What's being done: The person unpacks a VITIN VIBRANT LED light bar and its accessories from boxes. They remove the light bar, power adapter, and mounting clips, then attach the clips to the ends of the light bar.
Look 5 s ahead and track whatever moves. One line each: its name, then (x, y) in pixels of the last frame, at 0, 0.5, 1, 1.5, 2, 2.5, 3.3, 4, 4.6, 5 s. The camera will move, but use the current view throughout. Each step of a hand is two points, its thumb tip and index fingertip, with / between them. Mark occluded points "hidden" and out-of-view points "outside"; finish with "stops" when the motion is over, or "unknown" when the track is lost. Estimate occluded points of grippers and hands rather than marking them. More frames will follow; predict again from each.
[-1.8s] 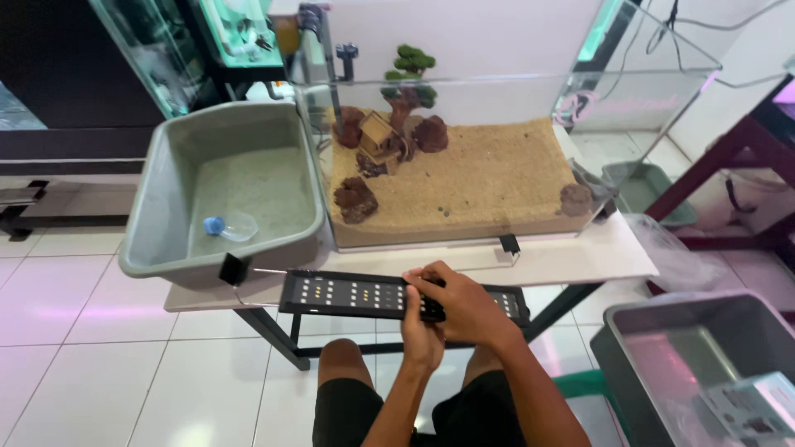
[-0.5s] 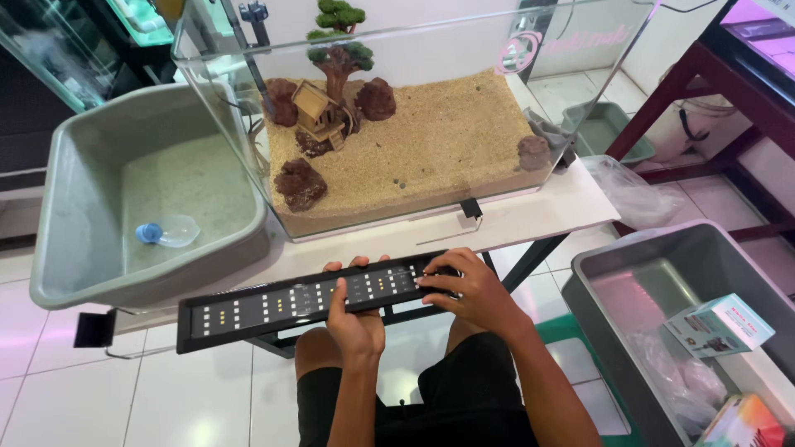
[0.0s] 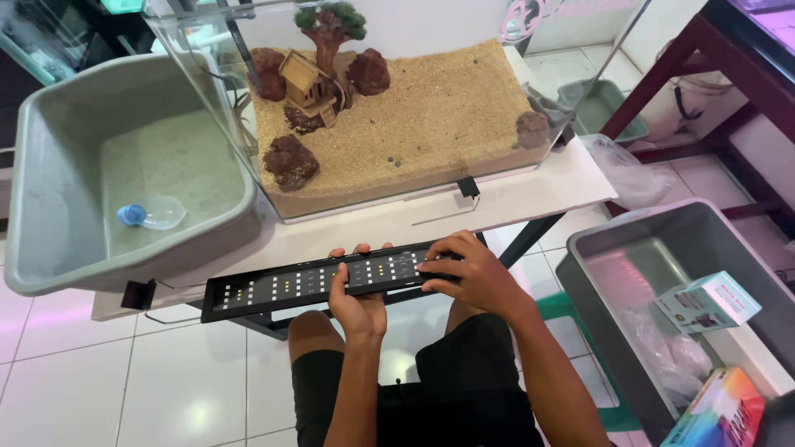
black LED light bar: (335, 279) (327, 280) (323, 281) (332, 279) (334, 280) (333, 283) (329, 286) (309, 292) (306, 286) (302, 279)
black mounting clip with wire legs: (142, 297) (117, 316) (108, 345) (131, 331) (134, 321) (137, 329) (117, 351) (30, 367) (35, 359) (37, 326)
black mounting clip with wire legs: (467, 190) (467, 190) (467, 190) (467, 190) (467, 190) (467, 190) (467, 190) (467, 190) (470, 194) (499, 207)
black power cord with adapter: hidden hidden (435, 268) (435, 275) (431, 279) (426, 278) (455, 271) (444, 315) (444, 287) (444, 303)
left hand: (342, 264)/(339, 253) (341, 262)/(337, 250) (333, 259)/(325, 249) (336, 262)/(330, 251) (347, 260)/(339, 249) (347, 262)/(338, 251) (327, 272)/(317, 257) (318, 271)/(306, 254) (319, 264)/(307, 247) (313, 261)/(304, 244)
right hand: (420, 285)/(422, 269) (425, 282)/(425, 265) (442, 260)/(462, 258) (425, 274)/(431, 269) (425, 267)/(429, 261) (425, 272)/(430, 268) (437, 278)/(432, 272) (477, 299)/(479, 313) (463, 213)/(465, 178) (489, 214)/(494, 193)

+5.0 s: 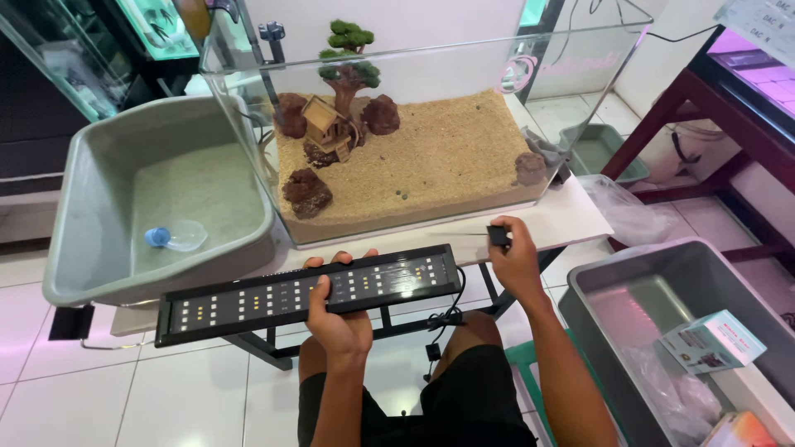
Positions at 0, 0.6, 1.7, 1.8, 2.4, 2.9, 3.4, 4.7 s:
black LED light bar: (311, 294) (280, 305) (277, 319) (277, 319) (271, 321) (283, 308) (283, 307) (291, 292)
black mounting clip with wire legs: (75, 323) (41, 331) (34, 347) (33, 351) (10, 370) (40, 350) (38, 347) (52, 331)
black mounting clip with wire legs: (497, 236) (571, 270) (540, 270) (540, 270) (525, 272) (483, 264) (468, 267) (464, 249)
black power cord with adapter: (442, 323) (427, 329) (428, 346) (427, 343) (421, 334) (420, 330) (416, 322) (417, 308)
left hand: (321, 278)/(314, 262) (285, 295)/(283, 277) (277, 311)/(275, 291) (277, 312)/(275, 292) (280, 307)/(276, 289) (291, 295)/(284, 276) (295, 292)/(288, 274) (307, 275)/(300, 260)
right hand: (487, 242)/(492, 222) (561, 259)/(561, 243) (529, 246)/(525, 246) (526, 246)/(524, 247) (510, 247)/(513, 248) (466, 251)/(471, 248) (442, 261)/(454, 248) (474, 248)/(457, 223)

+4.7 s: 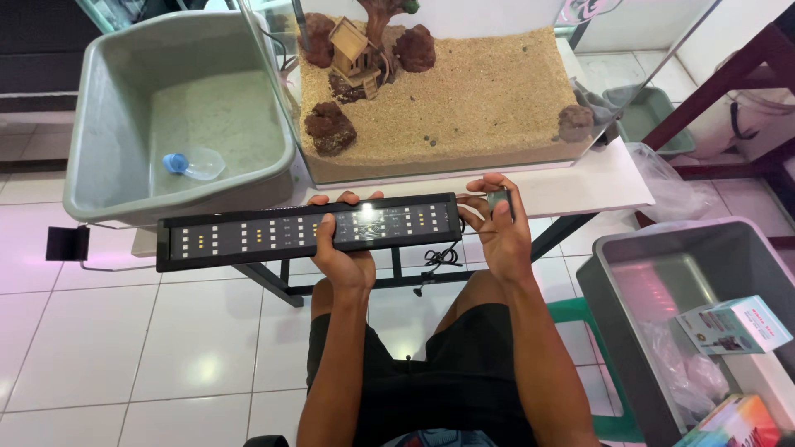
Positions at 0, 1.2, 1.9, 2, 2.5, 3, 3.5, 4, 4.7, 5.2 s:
black LED light bar: (311, 231) (316, 225) (312, 235) (315, 234) (337, 238) (355, 229) (414, 229) (415, 228) (411, 231) (409, 229)
black mounting clip with wire legs: (72, 245) (45, 206) (46, 225) (58, 220) (102, 240) (173, 177) (223, 211) (244, 210) (241, 213) (239, 217)
black mounting clip with wire legs: (496, 204) (515, 201) (510, 204) (513, 204) (529, 195) (556, 209) (582, 222) (581, 216) (573, 210) (577, 210)
black power cord with adapter: (439, 261) (449, 275) (442, 279) (441, 282) (445, 284) (443, 304) (468, 287) (462, 279) stops
left hand: (328, 215)/(321, 199) (346, 209)/(343, 192) (367, 213)/(343, 202) (369, 214)/(343, 202) (393, 216)/(365, 207) (391, 223)/(386, 211) (196, 250)/(192, 212) (209, 233)/(233, 192) (230, 208)/(238, 188) (221, 222)/(213, 188)
right hand: (508, 203)/(491, 175) (536, 195)/(515, 175) (537, 190)/(526, 184) (530, 194)/(524, 186) (465, 227)/(506, 193) (428, 266)/(405, 221) (468, 244)/(429, 211) (469, 240)/(429, 207) (463, 240)/(422, 210) (465, 240)/(422, 208)

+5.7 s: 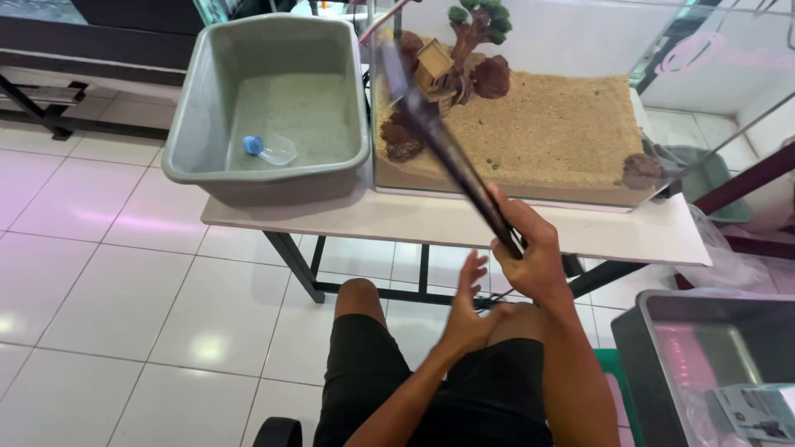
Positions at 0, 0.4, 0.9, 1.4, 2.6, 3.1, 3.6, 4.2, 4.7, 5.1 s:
black LED light bar: (457, 161) (578, 127) (647, 190) (628, 234) (558, 215) (536, 210) (560, 147) (647, 19) (645, 26) outside
black mounting clip with wire legs: (388, 15) hidden hidden hidden (720, 235) (731, 259) (771, 165) outside outside outside
black mounting clip with wire legs: (558, 259) (501, 263) (439, 267) (414, 227) (367, 226) (339, 186) (352, 122) (372, 12) (373, 69) (353, 47)
black power cord with adapter: (491, 300) (444, 327) (445, 328) (406, 249) (365, 279) (347, 241) (356, 171) (383, 62) (382, 104) (363, 98)
left hand: (504, 302)/(466, 250) (515, 293)/(484, 251) (473, 282)/(444, 238) (447, 246)/(400, 202) (450, 191)/(431, 179) (388, 156)/(393, 142) (418, 105)/(394, 81) (432, 17)/(414, 5) (428, 73)/(397, 67) (441, 31)/(399, 33)
right hand: (492, 245)/(487, 192) (494, 230)/(496, 215) (519, 231)/(535, 207) (557, 223)/(566, 187) (554, 234)/(551, 196) (673, 228)/(671, 199) (700, 167)/(696, 139) outside outside outside

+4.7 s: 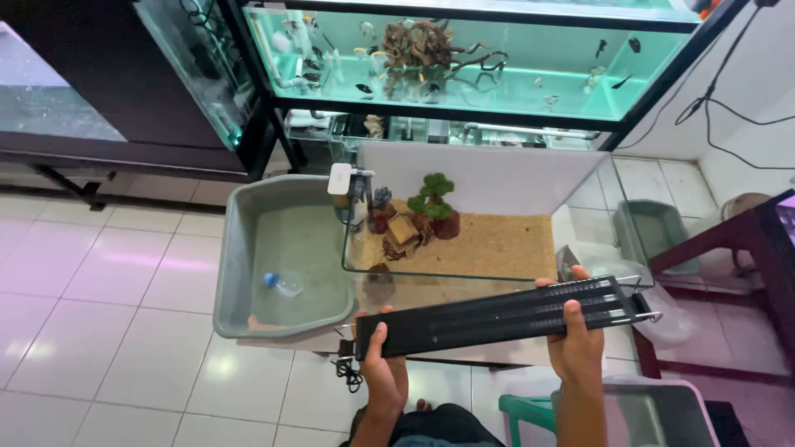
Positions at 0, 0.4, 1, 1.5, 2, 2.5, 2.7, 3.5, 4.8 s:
black LED light bar: (492, 319) (495, 326) (505, 238) (514, 227) (505, 227) (503, 234) (493, 229) stops
black mounting clip with wire legs: (640, 302) (639, 299) (677, 264) (663, 251) (641, 236) (644, 254) (637, 235) (651, 240) (637, 232)
black mounting clip with wire legs: (345, 346) (332, 366) (322, 235) (354, 214) (352, 221) (362, 222) (360, 222) (370, 219) (355, 228)
black power cord with adapter: (349, 372) (336, 403) (315, 294) (343, 270) (345, 273) (355, 273) (353, 278) (361, 273) (341, 258)
left hand: (379, 327)/(363, 314) (378, 341)/(358, 328) (383, 214)/(358, 195) (409, 201)/(399, 187) (403, 208)/(395, 196) (418, 211)/(420, 197) (415, 211)/(415, 196) (418, 213)/(419, 195) (402, 253)/(402, 245)
right hand: (574, 302)/(574, 270) (582, 298)/(574, 271) (626, 240)/(624, 210) (604, 229)/(617, 211) (579, 228)/(596, 207) (587, 242)/(594, 226) (597, 263)/(592, 249) (655, 249)/(667, 237) (565, 239)/(544, 206)

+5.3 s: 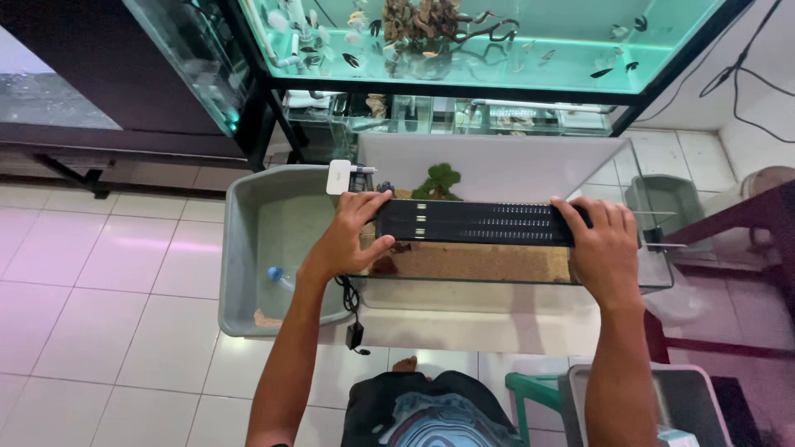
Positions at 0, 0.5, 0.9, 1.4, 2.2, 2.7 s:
black power cord with adapter: (350, 302) (356, 296) (359, 292) (365, 298) (363, 307) (363, 313)
left hand: (392, 239)/(389, 194) (396, 245)/(394, 193) (400, 243)/(395, 193) (394, 240)/(384, 197) (396, 243)/(387, 197) (385, 252)/(357, 204)
right hand: (581, 232)/(558, 200) (585, 233)/(564, 201) (583, 233)/(566, 200) (640, 259)/(696, 217) (633, 249)/(673, 229) (587, 255)/(607, 228)

